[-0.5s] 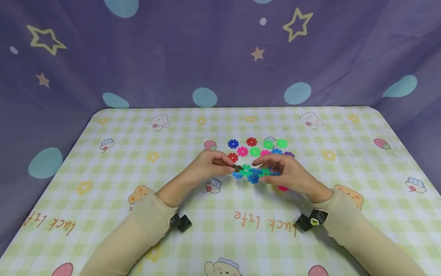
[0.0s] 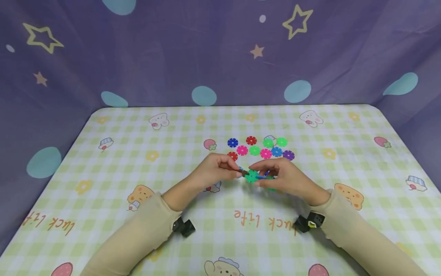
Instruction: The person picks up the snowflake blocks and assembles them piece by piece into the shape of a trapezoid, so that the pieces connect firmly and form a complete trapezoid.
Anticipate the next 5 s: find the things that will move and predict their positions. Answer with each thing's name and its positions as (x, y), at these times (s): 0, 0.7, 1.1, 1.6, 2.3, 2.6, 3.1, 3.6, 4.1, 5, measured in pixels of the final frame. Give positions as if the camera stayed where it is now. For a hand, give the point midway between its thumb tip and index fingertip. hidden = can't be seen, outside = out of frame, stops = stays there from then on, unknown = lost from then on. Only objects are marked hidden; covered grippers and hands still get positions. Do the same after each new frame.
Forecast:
chain of green and blue snowflake blocks: (262, 178) (262, 178) (264, 176) (267, 173) stops
brown snowflake block: (244, 172) (244, 173) (245, 171) (247, 168) (248, 167) (250, 165) (250, 166) (248, 167) stops
red snowflake block: (232, 156) (232, 156) (232, 156) (232, 156) (234, 157) (232, 156) (236, 165) (237, 167) (237, 169) (239, 171)
left hand: (235, 174) (234, 173) (213, 150) (211, 145) (226, 158) (224, 158) (226, 165) (227, 167) (227, 169) (232, 172)
right hand: (247, 177) (247, 177) (249, 175) (252, 173) (253, 171) (254, 170) (255, 170) (253, 171) stops

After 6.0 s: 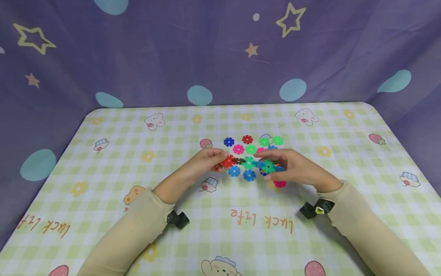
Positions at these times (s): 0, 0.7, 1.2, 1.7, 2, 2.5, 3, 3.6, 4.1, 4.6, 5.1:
chain of green and blue snowflake blocks: (265, 166) (268, 174) (271, 175) (271, 175) (271, 176) (269, 179) (264, 182) (260, 179) (278, 180) (277, 186) (269, 186)
brown snowflake block: (238, 161) (246, 167) (247, 170) (247, 171) (245, 173) (245, 173) (248, 179) (249, 179) (257, 166) (251, 167) (251, 168)
red snowflake block: (228, 161) (235, 168) (236, 170) (236, 171) (237, 172) (237, 172) (239, 174) (240, 174) (228, 167) (240, 169) (242, 168)
left hand: (223, 160) (229, 166) (231, 168) (232, 170) (231, 171) (232, 172) (236, 176) (236, 176) (226, 168) (235, 170) (237, 170)
right hand: (255, 167) (256, 166) (258, 165) (257, 165) (256, 165) (253, 174) (247, 181) (241, 182) (249, 172) (245, 171) (243, 172)

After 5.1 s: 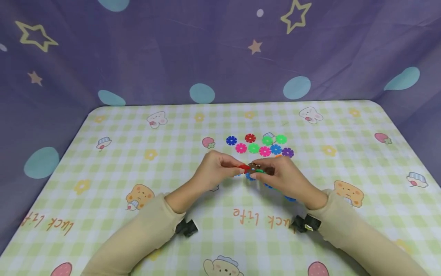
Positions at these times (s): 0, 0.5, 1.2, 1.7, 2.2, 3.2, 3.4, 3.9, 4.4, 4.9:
chain of green and blue snowflake blocks: (272, 186) (277, 186) (277, 188) (273, 189) (273, 193) (273, 191) (272, 191) (271, 194) stops
brown snowflake block: (254, 168) (256, 164) (260, 171) (260, 170) (260, 173) (261, 171) (261, 172) (262, 173) stops
red snowflake block: (245, 168) (247, 165) (252, 169) (251, 168) (251, 170) (253, 168) (253, 168) stops
left hand: (240, 170) (239, 165) (231, 166) (233, 169) (231, 171) (234, 167) stops
right hand: (246, 171) (249, 167) (254, 168) stops

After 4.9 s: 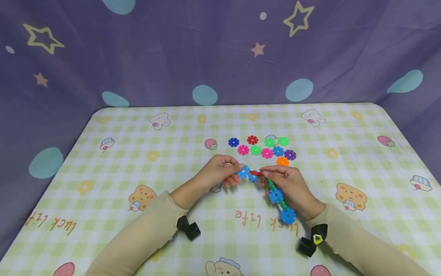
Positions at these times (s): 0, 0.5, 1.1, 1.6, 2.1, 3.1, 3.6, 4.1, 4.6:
left hand: (237, 169) (238, 172) (236, 170) (235, 175) (235, 178) (236, 175) (238, 174) (240, 174) (232, 155)

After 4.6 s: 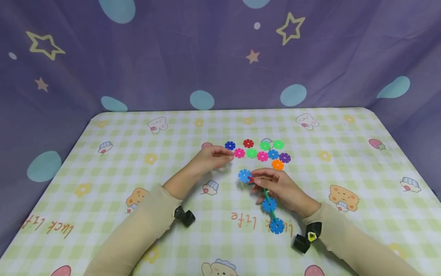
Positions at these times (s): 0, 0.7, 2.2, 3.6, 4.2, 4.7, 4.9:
chain of green and blue snowflake blocks: (269, 205) (274, 203) (274, 203) (275, 200) (274, 200) (273, 200) (275, 195)
brown snowflake block: (260, 186) (263, 185) (263, 185) (264, 183) (264, 183) (266, 180) (267, 179)
red snowflake block: (253, 180) (256, 178) (254, 179) (256, 175) (255, 176) (256, 175) (260, 172)
light blue snowflake block: (245, 176) (248, 175) (246, 176) (249, 172) (248, 173) (248, 171) (250, 169)
dark blue snowflake block: (230, 146) (230, 146) (229, 146) (233, 164) (233, 165) stops
left hand: (229, 157) (225, 146) (225, 146) (225, 163) (226, 165) stops

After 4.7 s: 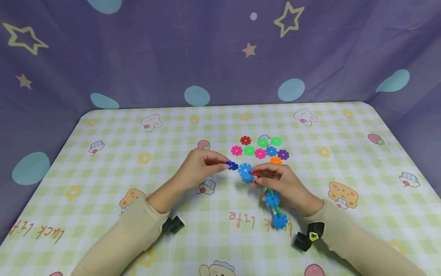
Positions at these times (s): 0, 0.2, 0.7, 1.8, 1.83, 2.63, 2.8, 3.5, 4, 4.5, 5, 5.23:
dark blue snowflake block: (232, 166) (234, 165) (235, 165) (235, 166) (235, 166) (236, 173) stops
left hand: (224, 165) (226, 165) (227, 165) (227, 167) (227, 168) (229, 173) (230, 175) (229, 174) (224, 159) (232, 149) (234, 152) (233, 153)

